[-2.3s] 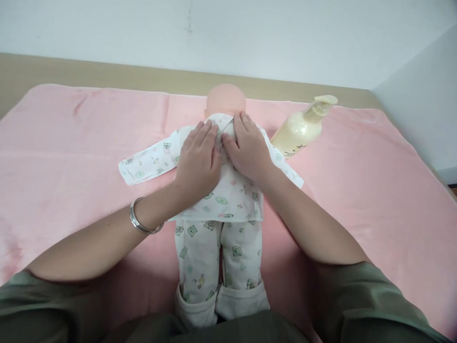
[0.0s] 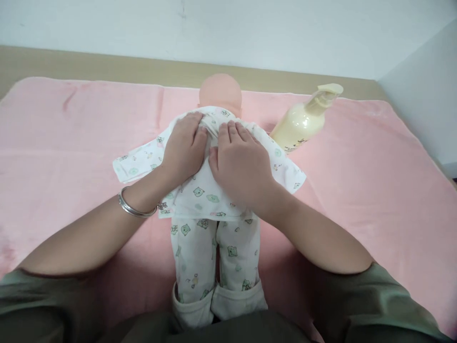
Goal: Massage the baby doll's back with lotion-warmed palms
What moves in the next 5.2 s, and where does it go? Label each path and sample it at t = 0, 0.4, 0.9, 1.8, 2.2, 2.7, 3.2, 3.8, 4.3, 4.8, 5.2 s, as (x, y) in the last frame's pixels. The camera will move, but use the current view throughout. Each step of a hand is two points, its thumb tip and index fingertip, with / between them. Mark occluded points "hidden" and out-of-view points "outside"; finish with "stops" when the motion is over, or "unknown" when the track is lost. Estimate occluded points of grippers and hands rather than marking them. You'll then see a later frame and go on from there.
left hand: (205, 124)/(210, 115) (215, 144)/(217, 119) (207, 134)/(213, 115) (209, 129)/(213, 113) (212, 140)/(210, 119) (214, 138)/(206, 119) (209, 131)/(210, 116) (211, 140)/(211, 122) (208, 131)/(207, 125) (208, 141)/(205, 151) (199, 129)/(199, 144)
right hand: (213, 144)/(222, 121) (218, 133)/(225, 109) (214, 141)/(213, 120) (216, 148)/(218, 125) (218, 135)/(223, 114) (222, 133)/(223, 131) (222, 144)/(221, 149) (222, 133)/(226, 124) (216, 135)/(223, 120) (217, 135)/(223, 113) (218, 143)/(225, 135)

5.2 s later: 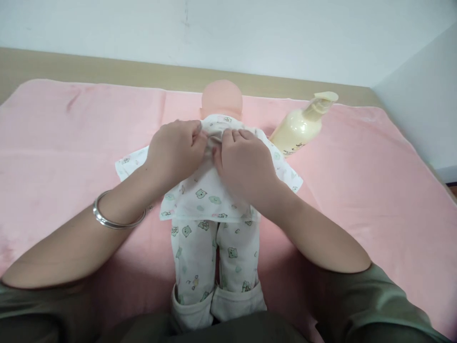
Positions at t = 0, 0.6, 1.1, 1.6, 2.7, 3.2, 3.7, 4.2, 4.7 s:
left hand: (201, 132)/(201, 147) (217, 149)/(213, 128) (212, 139)/(210, 123) (209, 139)/(212, 122) (209, 134)/(215, 124) (211, 135)/(213, 120) (207, 130)/(211, 121) (214, 142)/(214, 125) (216, 146)/(215, 126)
right hand: (219, 145)/(226, 138) (224, 131)/(227, 138) (222, 135)/(223, 140) (220, 140)/(221, 131) (218, 139)/(219, 118) (220, 138)/(221, 115) (215, 148)/(219, 125) (220, 139)/(228, 117) (222, 138)/(223, 114)

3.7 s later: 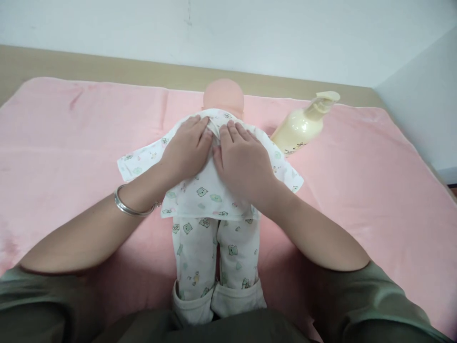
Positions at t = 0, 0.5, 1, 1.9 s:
left hand: (209, 129)/(212, 120) (216, 141)/(216, 124) (218, 145)/(217, 125) (206, 133)/(209, 120)
right hand: (217, 146)/(221, 123) (221, 138)/(230, 116) (224, 137)/(225, 113) (232, 129)/(227, 100)

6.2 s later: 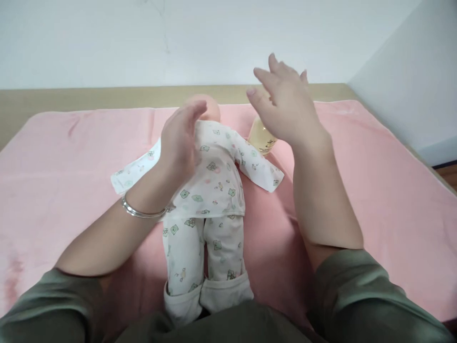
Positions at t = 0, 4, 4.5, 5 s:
left hand: (187, 105)/(207, 103) (153, 107)/(167, 92) (178, 133)/(187, 130) (178, 135)/(189, 130)
right hand: (250, 86)/(246, 75) (158, 168)/(160, 153) (196, 146)/(201, 125) (199, 141)/(204, 119)

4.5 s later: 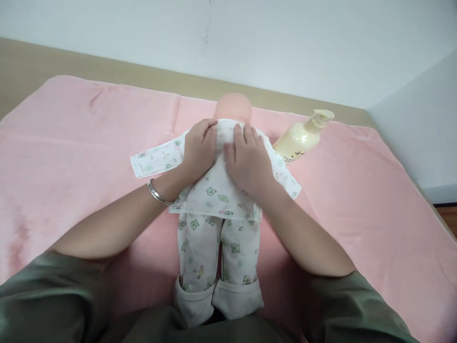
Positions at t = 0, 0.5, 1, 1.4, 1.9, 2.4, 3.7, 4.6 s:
left hand: (210, 127)/(219, 126) (209, 129)/(220, 126) (209, 130)/(220, 129) (208, 128)/(219, 127) (219, 141)/(220, 123) (221, 143)/(219, 126) (222, 139)/(222, 131) (220, 138)/(223, 128)
right hand: (227, 144)/(234, 123) (230, 139)/(236, 118) (227, 143)/(226, 120) (215, 159)/(211, 136) (230, 148)/(242, 129) (233, 138)/(242, 127) (231, 138)/(238, 132) (231, 139)/(242, 121)

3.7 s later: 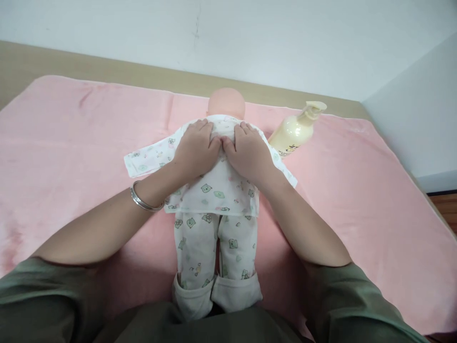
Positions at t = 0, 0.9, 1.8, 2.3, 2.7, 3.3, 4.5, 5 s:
left hand: (216, 135)/(217, 128) (214, 135)/(217, 124) (209, 127)/(215, 128) (212, 138)/(218, 123) (221, 147)/(224, 130) (222, 152)/(223, 132) (219, 145)/(221, 130) (221, 148)/(220, 132)
right hand: (225, 135)/(233, 128) (226, 136)/(236, 117) (220, 153)/(225, 131) (225, 143)/(235, 125) (229, 136)/(237, 118) (229, 135)/(239, 118) (225, 142)/(230, 121) (226, 136)/(234, 117)

